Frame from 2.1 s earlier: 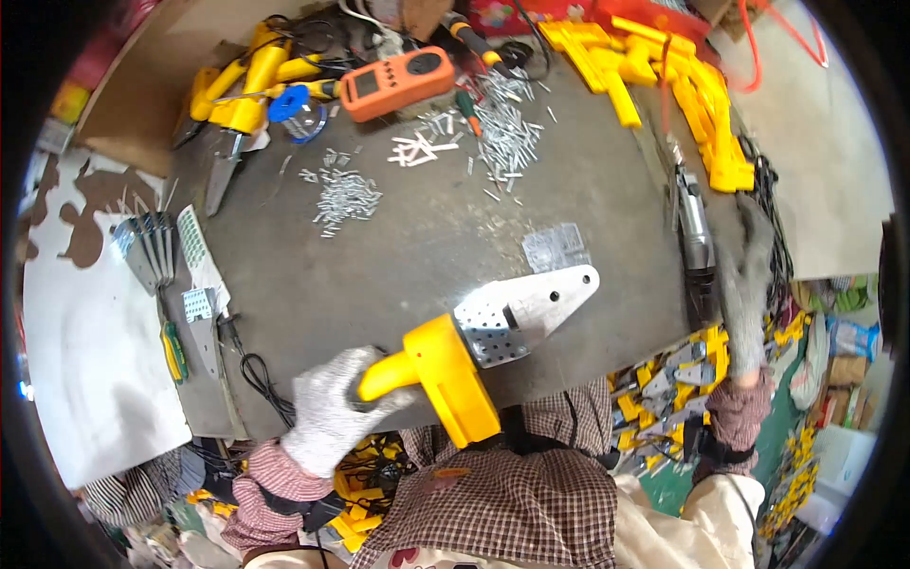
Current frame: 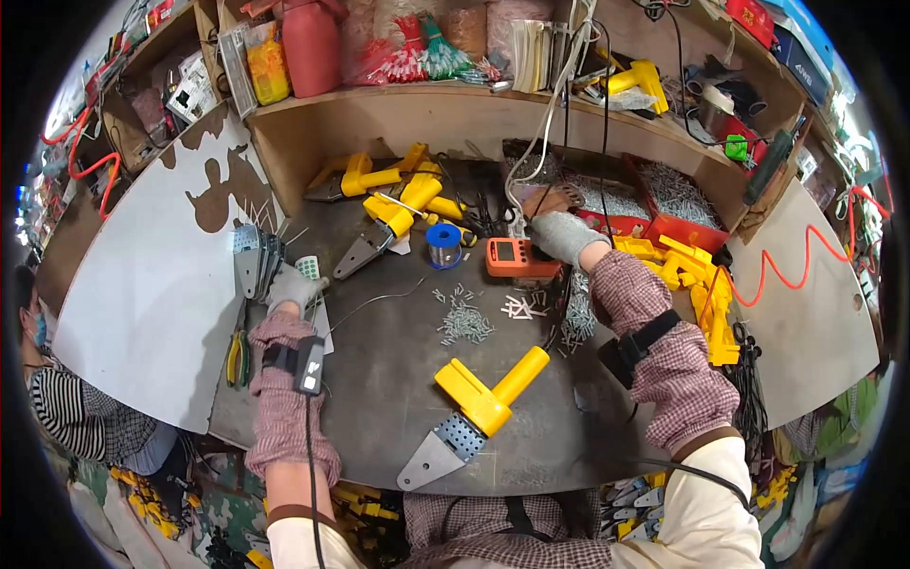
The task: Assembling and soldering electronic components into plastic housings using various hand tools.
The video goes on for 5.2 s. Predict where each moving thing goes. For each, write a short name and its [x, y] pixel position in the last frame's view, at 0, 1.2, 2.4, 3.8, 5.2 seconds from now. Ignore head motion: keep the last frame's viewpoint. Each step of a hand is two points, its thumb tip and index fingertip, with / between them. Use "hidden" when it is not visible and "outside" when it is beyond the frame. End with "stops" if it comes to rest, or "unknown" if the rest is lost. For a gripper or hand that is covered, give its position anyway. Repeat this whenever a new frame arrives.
assembled yellow pipe welder with metal plate: [472, 407] [472, 407] [472, 407] [454, 395] hidden
white strip of green dot stickers: [311, 282] [346, 236] [372, 274] [370, 299] [370, 299]
left hand: [325, 283]/[286, 272] [350, 267]/[309, 222] [375, 300]/[369, 287] [508, 447]/[497, 393] [291, 335]/[288, 319]
right hand: [538, 239]/[541, 238] [346, 226]/[355, 206] [388, 296]/[393, 281] [522, 249]/[516, 245] [508, 467]/[499, 461]

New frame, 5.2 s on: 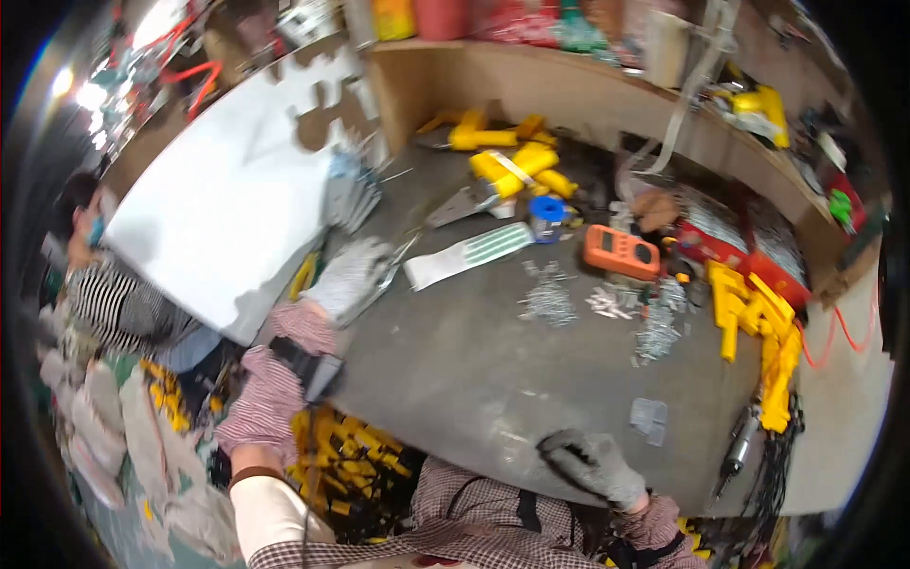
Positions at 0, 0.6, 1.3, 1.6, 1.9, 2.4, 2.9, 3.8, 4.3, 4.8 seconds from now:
metal heating plate with perforated guard: [373, 290] [590, 402] [636, 391] [620, 399] [613, 409] [597, 417] [623, 404] [592, 424] [574, 415] [573, 429]
black plastic spacer: hidden hidden [576, 394] [503, 395] [522, 403] [539, 425] [584, 408] hidden hidden hidden
yellow T-shaped housing half: [728, 313] [728, 313] [728, 313] [728, 313] [728, 313] [735, 314] [743, 344] [549, 413] [547, 421] [544, 423]
left hand: [384, 266]/[385, 250] [555, 423]/[576, 376] [583, 432]/[608, 380] [516, 426]/[527, 366] [542, 436]/[547, 369] [535, 453]/[572, 395] [572, 438]/[580, 355] [529, 475]/[574, 401] [515, 477]/[575, 422] [510, 481]/[568, 427]
right hand: [553, 456]/[547, 447] [683, 339]/[682, 323] [610, 425]/[604, 407] [553, 405]/[548, 382] [549, 420]/[545, 397] [714, 349]/[724, 338] [714, 385]/[726, 369] [633, 367]/[643, 364] [587, 413]/[590, 405] [582, 420]/[585, 407]

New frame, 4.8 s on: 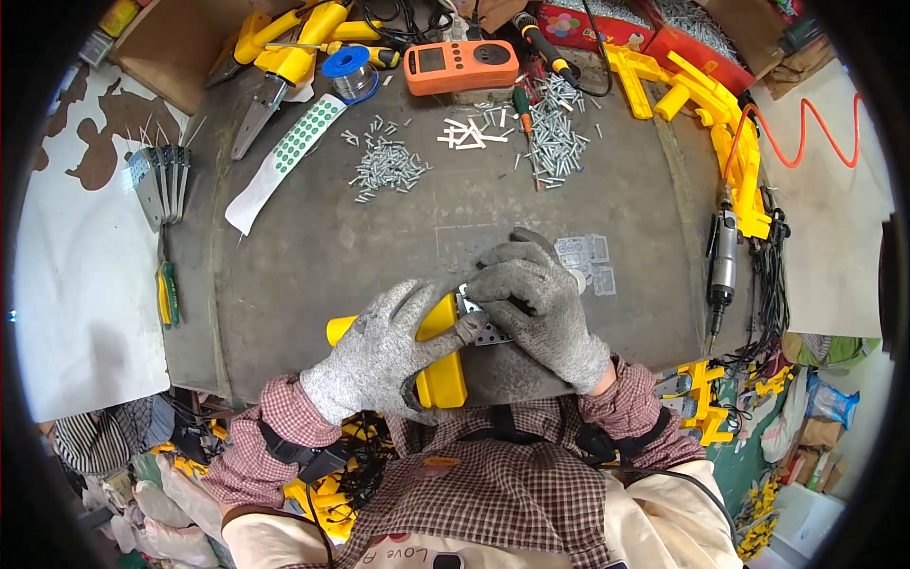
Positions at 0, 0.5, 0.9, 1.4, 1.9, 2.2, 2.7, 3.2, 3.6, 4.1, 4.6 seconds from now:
metal heating plate with perforated guard: [489, 313] [490, 305] [493, 306] [514, 291] [514, 290] [510, 291] [513, 296] [511, 283] [515, 280] [517, 292] [508, 297]
yellow T-shaped housing half: [431, 336] [434, 335] [437, 335] [438, 335] [439, 334] [438, 333] [445, 340] stops
silver pneumatic screwdriver: [724, 260] [724, 260] [724, 260] [724, 260] [724, 260] [724, 260] [724, 260] [724, 260] [724, 260] [731, 257] [611, 251]
right hand: [488, 306]/[481, 289] [483, 311]/[474, 287] [482, 307]/[462, 273] [511, 152]/[508, 145] [513, 155]/[503, 142] [512, 153]/[505, 144] [517, 251]/[515, 235] [495, 344]/[483, 331] [494, 353]/[484, 326] [719, 253]/[732, 226] [628, 226]/[624, 202]

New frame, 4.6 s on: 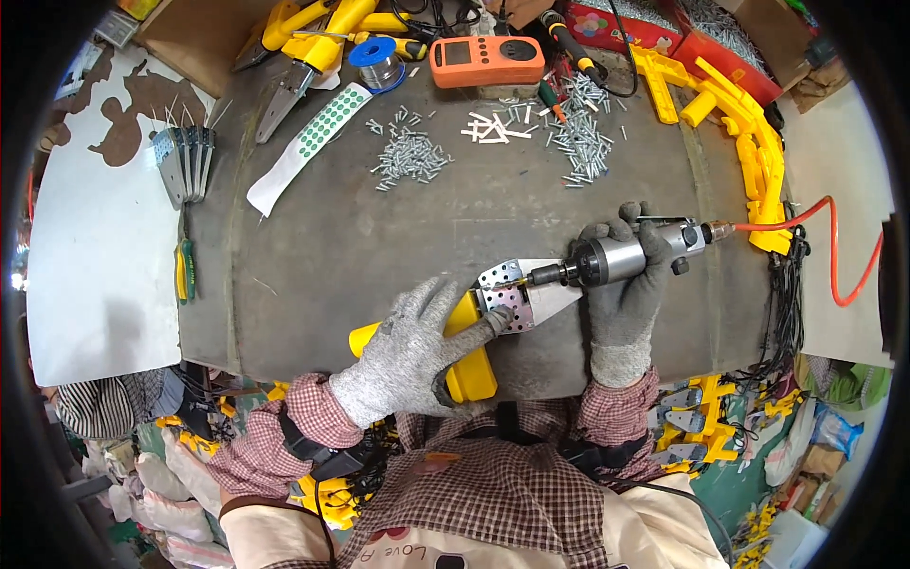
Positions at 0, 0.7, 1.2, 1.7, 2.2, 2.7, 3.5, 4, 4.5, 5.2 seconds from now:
metal heating plate with perforated guard: [523, 294] [520, 285] [523, 281] [475, 294] [435, 313] stops
black plastic spacer: hidden hidden hidden [514, 312] [482, 310] stops
yellow T-shaped housing half: [458, 339] [457, 342] [463, 341] [551, 335] [525, 312] stops
silver pneumatic screwdriver: [628, 255] [630, 273] [631, 274] [729, 213] stops
black power cord: hidden hidden hidden hidden hidden [810, 301] [690, 203] [668, 181] [668, 166] [671, 174]
left hand: [471, 404]/[500, 316] [472, 407]/[489, 299] [487, 404]/[491, 301] [475, 250]/[453, 258] [499, 142]/[493, 123] [486, 153]/[491, 132] [422, 282]/[434, 273] [504, 200]/[518, 191] [479, 205]/[486, 195] [490, 225]/[496, 208]
right hand: [647, 231]/[645, 206] [652, 251]/[649, 222] [650, 251]/[646, 220] [659, 265]/[678, 218] [645, 274]/[641, 245] [832, 283]/[826, 271] [670, 345]/[663, 319] [553, 219]/[543, 204] [543, 216]/[546, 207] [531, 243]/[541, 212]

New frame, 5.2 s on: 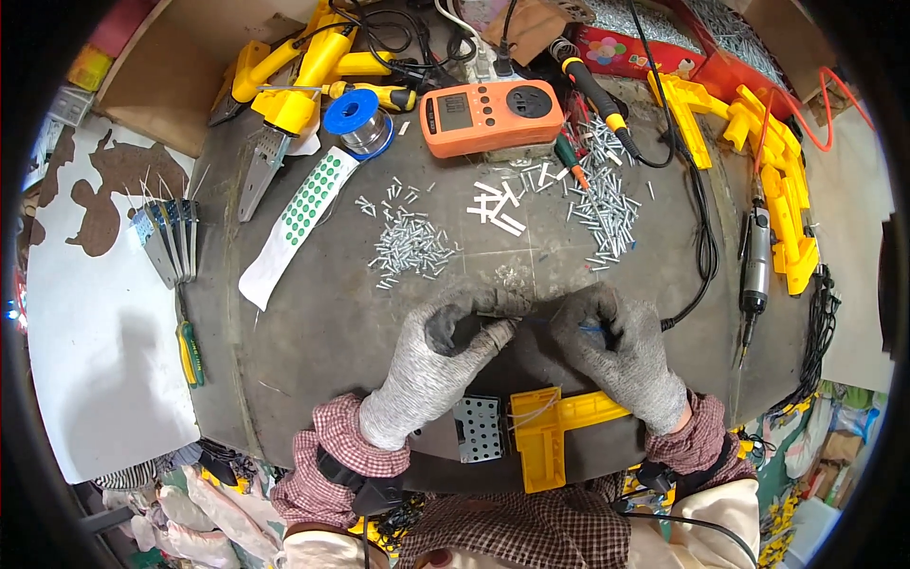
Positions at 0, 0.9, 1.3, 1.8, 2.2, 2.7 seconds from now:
small white insulating sleeve: [496, 319] [533, 371] stops
left hand: [506, 330]/[512, 307] [478, 286]/[482, 270] [491, 313]/[498, 293] [506, 336]/[523, 322] [501, 335]/[502, 306] [520, 339]/[528, 310]
right hand: [551, 341]/[561, 300] [558, 327]/[552, 317] [562, 335]/[552, 328] [544, 346]/[531, 329] [545, 345]/[535, 332] [547, 344]/[539, 329]

